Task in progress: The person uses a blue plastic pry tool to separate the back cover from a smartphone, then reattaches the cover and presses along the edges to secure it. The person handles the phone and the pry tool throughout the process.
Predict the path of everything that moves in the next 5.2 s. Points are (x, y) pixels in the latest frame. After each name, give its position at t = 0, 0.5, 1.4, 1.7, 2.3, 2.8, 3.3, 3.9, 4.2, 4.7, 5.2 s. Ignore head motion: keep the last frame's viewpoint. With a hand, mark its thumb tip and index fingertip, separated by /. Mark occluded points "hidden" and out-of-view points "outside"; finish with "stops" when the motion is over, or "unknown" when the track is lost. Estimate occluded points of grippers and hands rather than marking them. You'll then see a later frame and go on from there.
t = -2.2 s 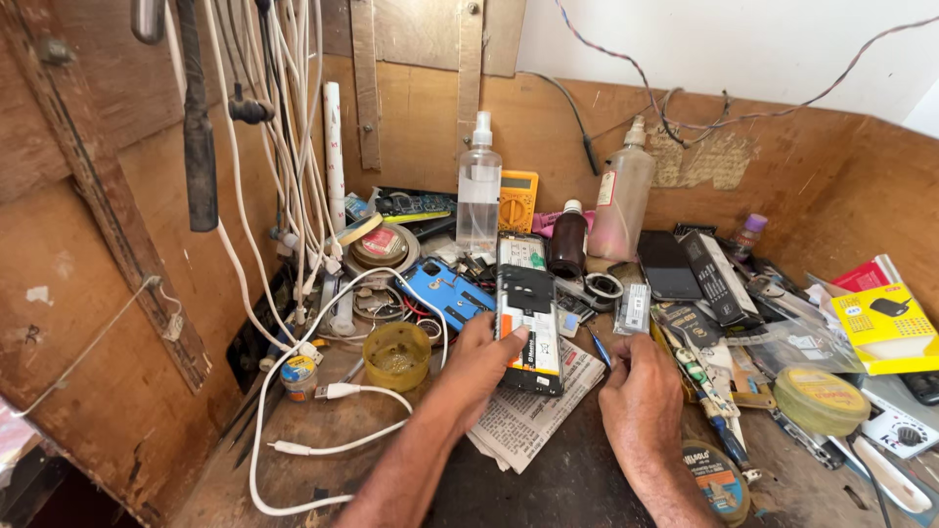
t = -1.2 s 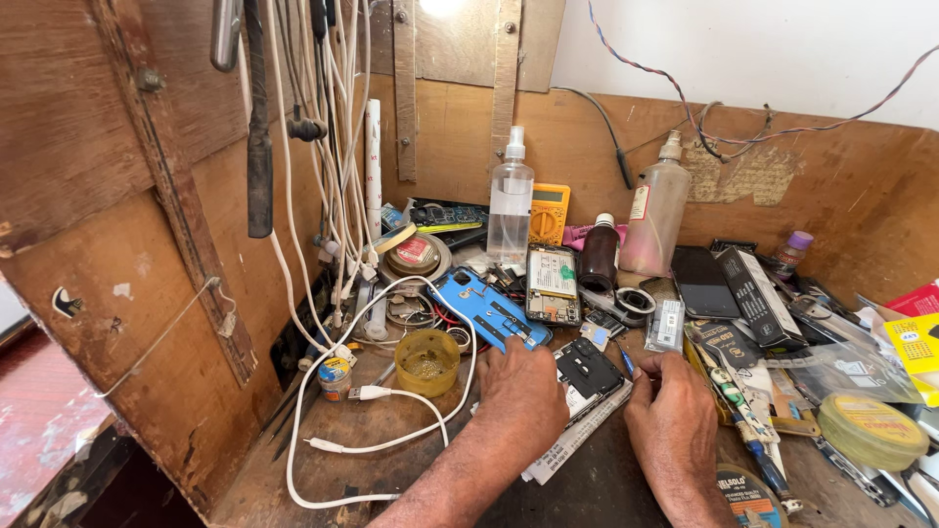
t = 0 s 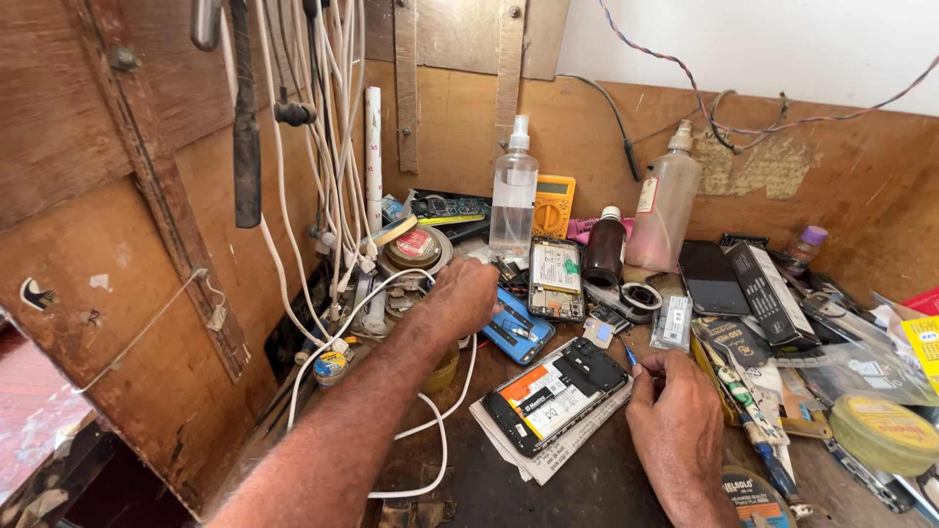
left hand: (497, 313)/(484, 301) (611, 332)/(598, 330) (526, 333)/(514, 323) (525, 330)/(511, 326) (517, 321)/(509, 313) (513, 323)/(515, 320) (523, 314)/(510, 309) (470, 427)/(476, 424) (454, 410)/(472, 421) (477, 348)/(488, 351) (439, 277)/(423, 255)
right hand: (640, 373)/(649, 369) (663, 359)/(677, 352) (660, 361)/(673, 354) (660, 362)/(671, 357) (656, 362)/(668, 359) stops

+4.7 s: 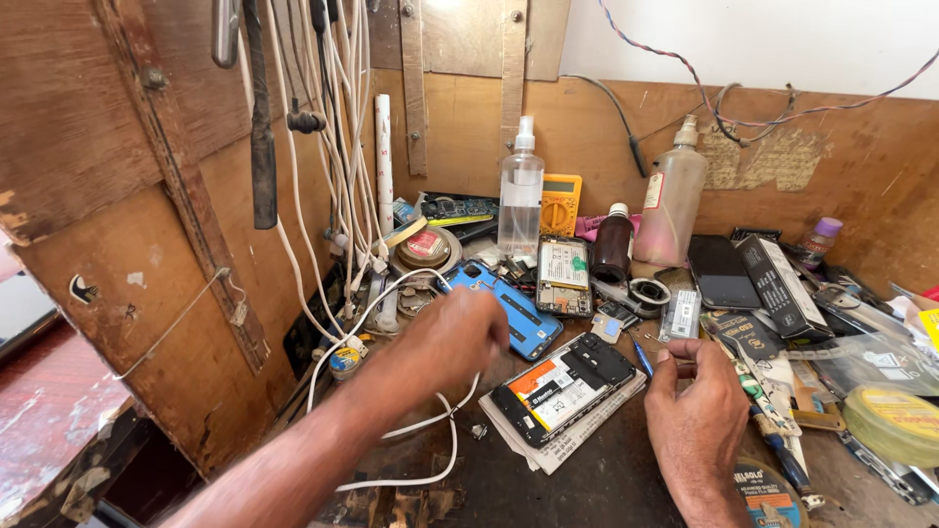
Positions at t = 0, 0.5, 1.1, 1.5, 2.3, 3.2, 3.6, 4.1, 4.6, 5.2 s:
blue phone back cover: (509, 309) (509, 309) (509, 309) (509, 304) (495, 292) (604, 324) (617, 348) (576, 348) (557, 360) (560, 356)
left hand: (487, 344)/(498, 347) (450, 277)/(434, 256) (449, 268)/(417, 241) (460, 260)/(442, 253) (459, 270)/(445, 264) (486, 287)/(484, 281) (568, 336)/(552, 317) (601, 353)/(592, 343) (558, 366)/(562, 351) (552, 305)/(537, 291)
right hand: (664, 357)/(676, 353) (663, 358)/(674, 355) (664, 358)/(674, 355) (663, 356)/(674, 353) (536, 348)/(544, 340) (645, 376)/(642, 375) (651, 398)/(651, 399) (607, 416)/(617, 398) (609, 393)/(629, 375) (615, 362)/(613, 366)

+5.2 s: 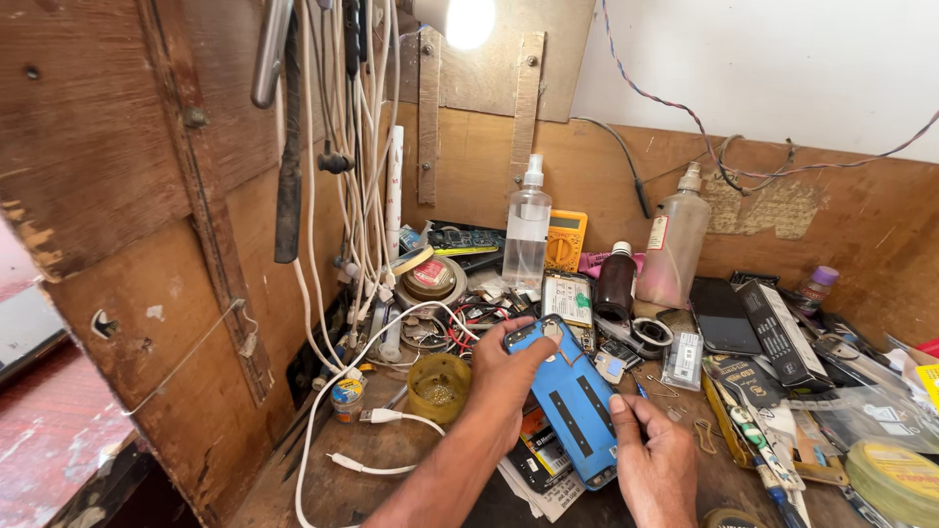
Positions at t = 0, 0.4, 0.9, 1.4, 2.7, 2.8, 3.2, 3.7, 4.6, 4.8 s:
blue phone back cover: (568, 399) (567, 399) (565, 401) (565, 401) (567, 402) (566, 403) (568, 401) (568, 402) (586, 389) (590, 390)
left hand: (555, 341)/(539, 325) (564, 349)/(546, 326) (569, 349)/(533, 323) (570, 349)/(547, 331) (567, 348)/(526, 323) (567, 348)/(531, 325) (571, 352)/(547, 331) (569, 355)/(549, 342) (576, 367)/(585, 366) (590, 380)/(604, 379)
right hand: (615, 402)/(613, 405) (614, 403)/(606, 407) (609, 405)/(603, 409) (608, 404)/(601, 407) (608, 405)/(604, 411) (609, 404)/(604, 408) (610, 406)/(605, 409) (609, 405)/(605, 408) (631, 398)/(609, 400) (634, 397)/(608, 400)

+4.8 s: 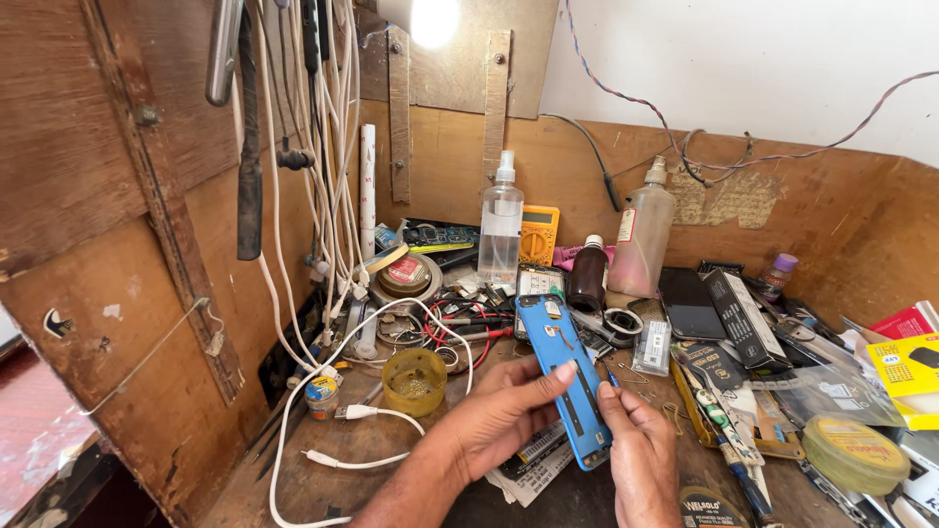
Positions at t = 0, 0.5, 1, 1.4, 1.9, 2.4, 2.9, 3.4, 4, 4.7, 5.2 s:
opened black smartphone with orange and white battery: (537, 446) (537, 446) (537, 446) (537, 446) (537, 446) (537, 446) (531, 417) (541, 418) (542, 379) (556, 395) (543, 394)
blue phone back cover: (565, 380) (552, 355) (524, 352) (534, 356) (543, 354) (557, 353) (526, 332) (524, 323) (527, 320) (536, 331) (545, 333)
folded newspaper: (533, 475) (533, 475) (533, 475) (533, 475) (533, 475) (533, 475) (536, 454) (522, 454) (507, 391) (542, 415) (543, 437)
left hand: (563, 369)/(577, 368) (565, 358)/(570, 372) (549, 351)/(515, 378) (558, 354)/(529, 375) (569, 350)/(534, 367) (575, 365)/(540, 384) (542, 339)/(517, 359) (540, 326)/(519, 352) (543, 322)/(524, 346) (553, 333)/(529, 353) (569, 335)/(543, 354)
right hand: (608, 385)/(583, 389) (582, 382)/(561, 411) (594, 369)/(581, 383) (586, 362)/(576, 375) (582, 357)/(573, 374) (580, 353)/(569, 365) (570, 484)/(543, 363) (573, 481)/(559, 382) (521, 418)/(575, 371) (560, 459)/(600, 372) (504, 427)/(595, 384)

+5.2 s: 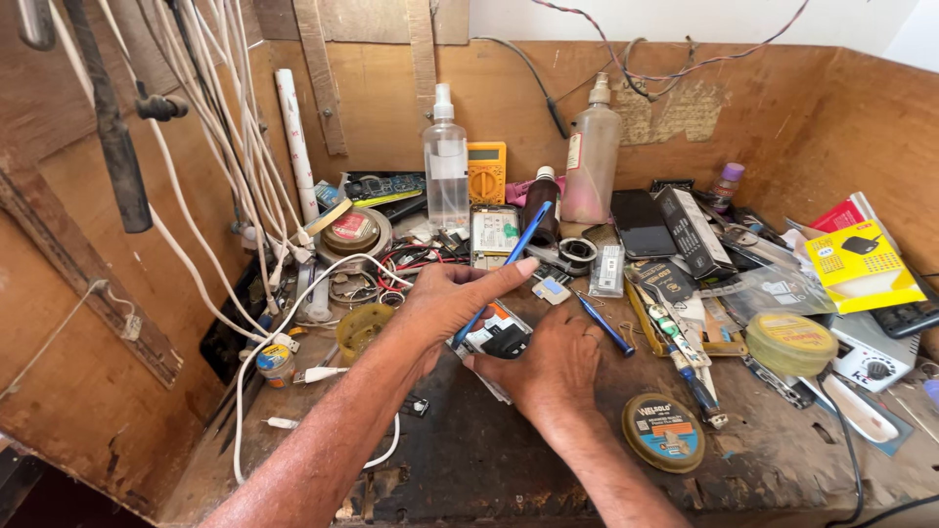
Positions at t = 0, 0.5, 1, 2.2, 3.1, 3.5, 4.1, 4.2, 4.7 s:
opened black smartphone with orange and white battery: (502, 331) (498, 337) (502, 339) (502, 339) (490, 326) (488, 321) (483, 317) stops
blue phone back cover: (502, 273) (465, 275) (481, 290) (586, 307) (586, 332) (590, 336) stops
left hand: (523, 271)/(504, 293) (486, 264)/(473, 290) (508, 278)/(487, 302) (508, 295)/(495, 322) (501, 362)/(498, 345) (515, 375)/(505, 356) (532, 384)/(514, 368) stops
right hand: (474, 369)/(558, 315) (495, 402)/(549, 331) (498, 373)/(552, 342) (630, 322)/(614, 326) (639, 345)/(627, 347) (644, 351)/(633, 356) stops

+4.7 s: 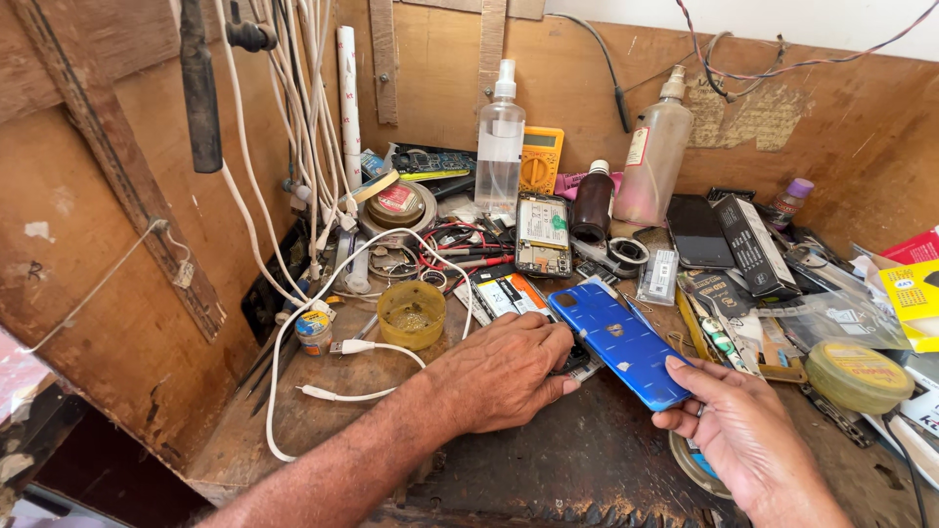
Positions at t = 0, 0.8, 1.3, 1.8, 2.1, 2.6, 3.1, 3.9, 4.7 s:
left hand: (576, 386)/(552, 361) (554, 377)/(552, 354) (549, 366)/(554, 344) (547, 365)/(548, 345) (552, 368)/(551, 344) (548, 360)/(545, 344) (541, 362)/(551, 335) stops

